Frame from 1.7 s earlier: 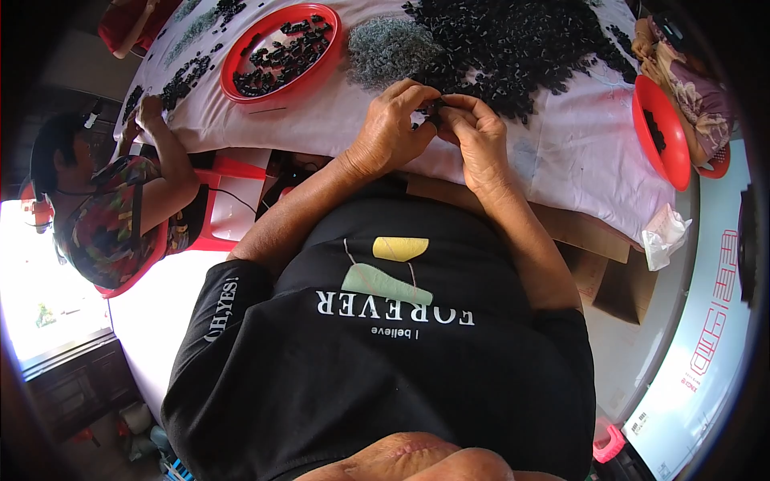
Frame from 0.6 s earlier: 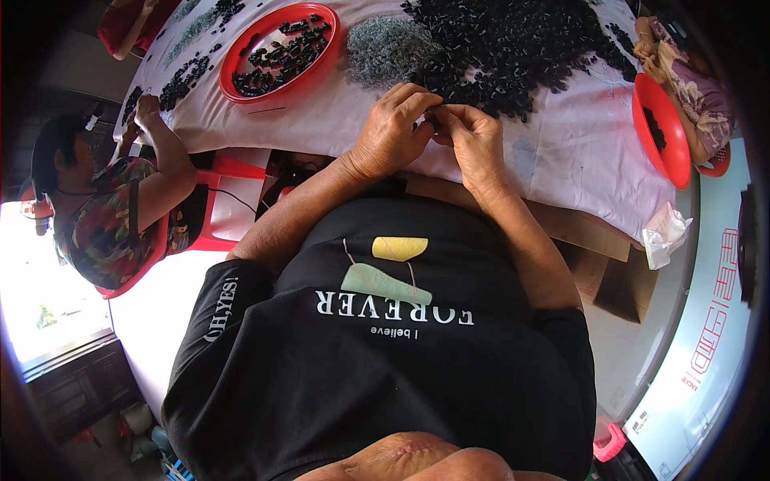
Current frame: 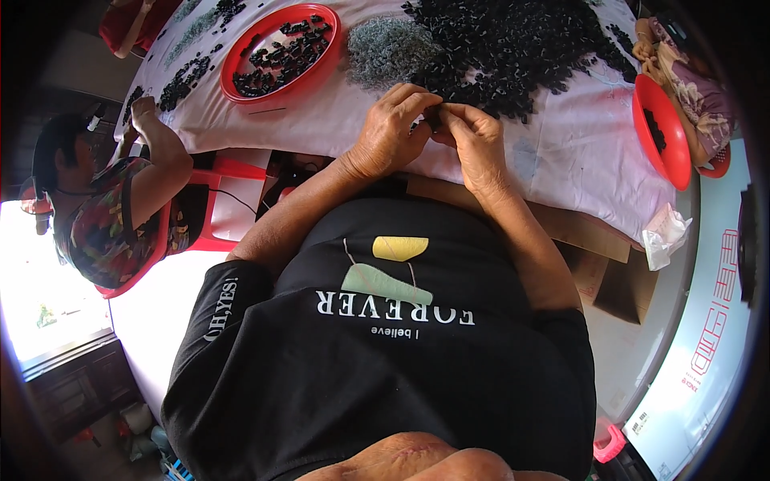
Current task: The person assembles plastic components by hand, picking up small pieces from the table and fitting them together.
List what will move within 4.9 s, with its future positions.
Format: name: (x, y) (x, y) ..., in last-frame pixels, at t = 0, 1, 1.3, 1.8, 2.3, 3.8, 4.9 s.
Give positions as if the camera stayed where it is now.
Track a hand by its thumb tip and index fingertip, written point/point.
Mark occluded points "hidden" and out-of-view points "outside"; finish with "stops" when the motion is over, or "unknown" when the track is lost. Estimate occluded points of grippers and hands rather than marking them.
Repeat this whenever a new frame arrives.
small black plastic clip: (432, 117) (307, 55) (308, 55) hidden hidden hidden hidden
small black plastic clip: hidden hidden hidden hidden (398, 97) (371, 85) (382, 94)
left hand: (424, 122)/(436, 102) (298, 64)/(300, 45) (299, 66)/(301, 46) (322, 66)/(329, 50) (387, 99)/(402, 90) (364, 88)/(375, 79) (369, 100)/(391, 88)
right hand: (444, 110)/(434, 108) (465, 100)/(457, 97) (465, 101)/(457, 97) (466, 100)/(459, 94) (466, 100)/(465, 90) (460, 100)/(455, 97) (451, 107)/(447, 97)

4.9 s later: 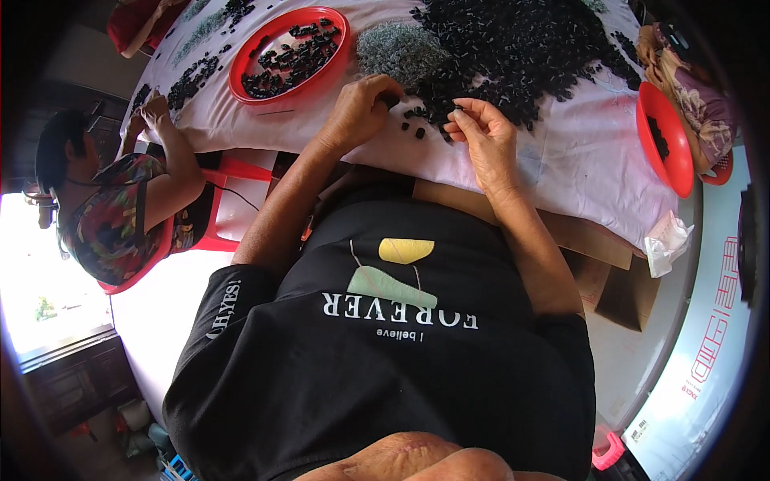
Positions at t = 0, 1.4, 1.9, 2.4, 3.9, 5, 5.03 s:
small black plastic clip: (390, 99) (430, 118) (435, 122) (437, 121) (429, 113) stops
tiny metal spring: (457, 108) (446, 117) hidden hidden (442, 116) stops
left hand: (377, 104)/(399, 93) (414, 119)/(438, 109) (421, 126)/(440, 112) (422, 126)/(440, 113) (420, 114)/(432, 106) (418, 119)/(435, 110) (417, 119)/(434, 111)
right hand: (457, 113)/(454, 103) (447, 118)/(447, 116) (448, 115)/(449, 118) (451, 113)/(450, 118) (450, 117)/(452, 104) (448, 125)/(450, 104) (448, 125)/(450, 104)

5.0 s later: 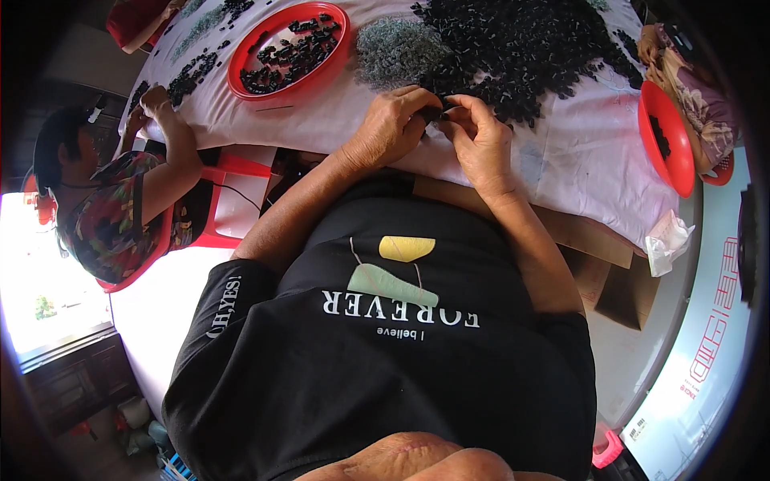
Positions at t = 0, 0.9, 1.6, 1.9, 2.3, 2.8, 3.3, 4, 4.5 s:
small black plastic clip: hidden hidden hidden hidden hidden hidden (460, 83) (386, 99) (393, 101)
tiny metal spring: (444, 114) hidden (466, 102) (471, 101) (473, 100) (479, 97) (478, 96) (470, 100) (465, 102)
left hand: (418, 114)/(436, 106) (426, 123)/(446, 109) (421, 126)/(432, 121) (422, 124)/(430, 120) (380, 94)/(388, 89) (436, 78)/(451, 75) (443, 81)/(452, 78) (377, 101)/(394, 96) (380, 100)/(396, 94)
right hand: (450, 120)/(451, 99) (450, 119)/(454, 100) (467, 107)/(467, 97) (471, 106)/(470, 95) (475, 103)/(474, 95) (483, 98)/(480, 91) (482, 100)/(477, 91) unknown

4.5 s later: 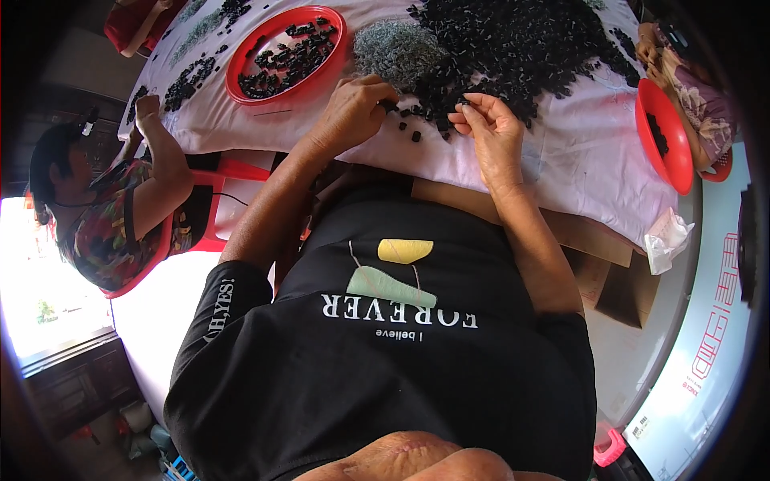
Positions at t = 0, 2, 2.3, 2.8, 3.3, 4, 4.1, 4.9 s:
small black plastic clip: (389, 105) (436, 110) (435, 110) (436, 112) (441, 120) stops
left hand: (376, 104)/(392, 98) (417, 113)/(439, 100) (417, 113)/(439, 101) (422, 116)/(440, 102) (435, 124)/(443, 105) (433, 123)/(441, 108) (435, 124)/(442, 109) (443, 129)/(449, 107)
right hand: (466, 106)/(463, 97) (449, 116)/(451, 104) (447, 118)/(449, 105) (446, 118)/(448, 107) (449, 116)/(449, 105) (449, 116)/(448, 105) (449, 116)/(448, 106) (455, 113)/(455, 100)

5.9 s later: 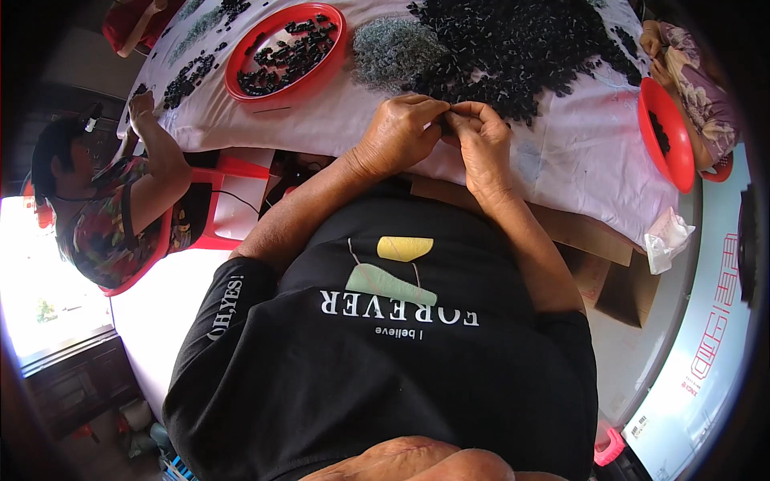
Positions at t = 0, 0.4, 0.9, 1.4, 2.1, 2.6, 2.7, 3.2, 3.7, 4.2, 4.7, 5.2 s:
small black plastic clip: (443, 120) (438, 115) (435, 113) (433, 109) (433, 110) (432, 108) (432, 108) (432, 111) (438, 114) (441, 115) (436, 109) (436, 109)
left hand: (437, 125)/(445, 108) (435, 122)/(440, 100) (425, 122)/(441, 103) (409, 109)/(436, 99) (416, 106)/(439, 97) (415, 106)/(439, 97) (415, 106)/(439, 97) (416, 107)/(438, 98) (428, 121)/(446, 96) (435, 123)/(448, 95) (417, 112)/(439, 97) (418, 113)/(440, 97)

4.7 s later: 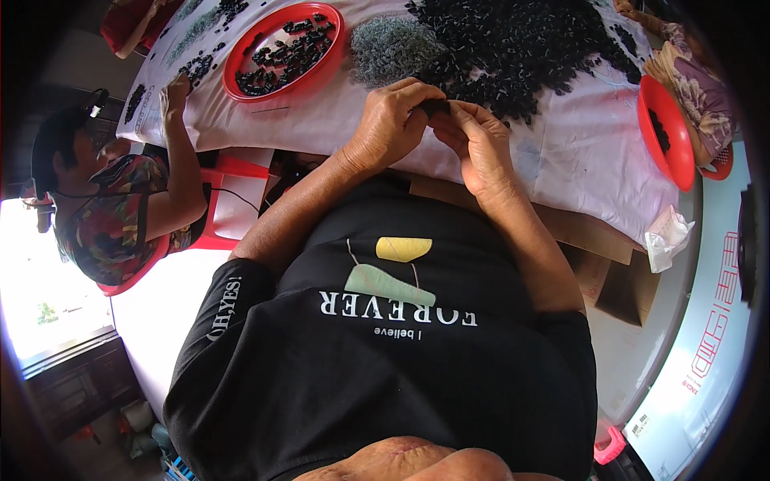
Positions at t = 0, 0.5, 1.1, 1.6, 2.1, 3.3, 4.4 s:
left hand: (416, 110)/(438, 95) (417, 111)/(439, 95) (435, 121)/(446, 94) (438, 128)/(448, 98) (435, 123)/(447, 98) (394, 87)/(404, 66) (378, 92)/(392, 85)
right hand: (455, 106)/(447, 105) (454, 107)/(447, 105) (458, 106)/(450, 104) (454, 110)/(453, 106) (454, 109)/(453, 105) (467, 102)/(456, 100) (483, 95)/(470, 100)

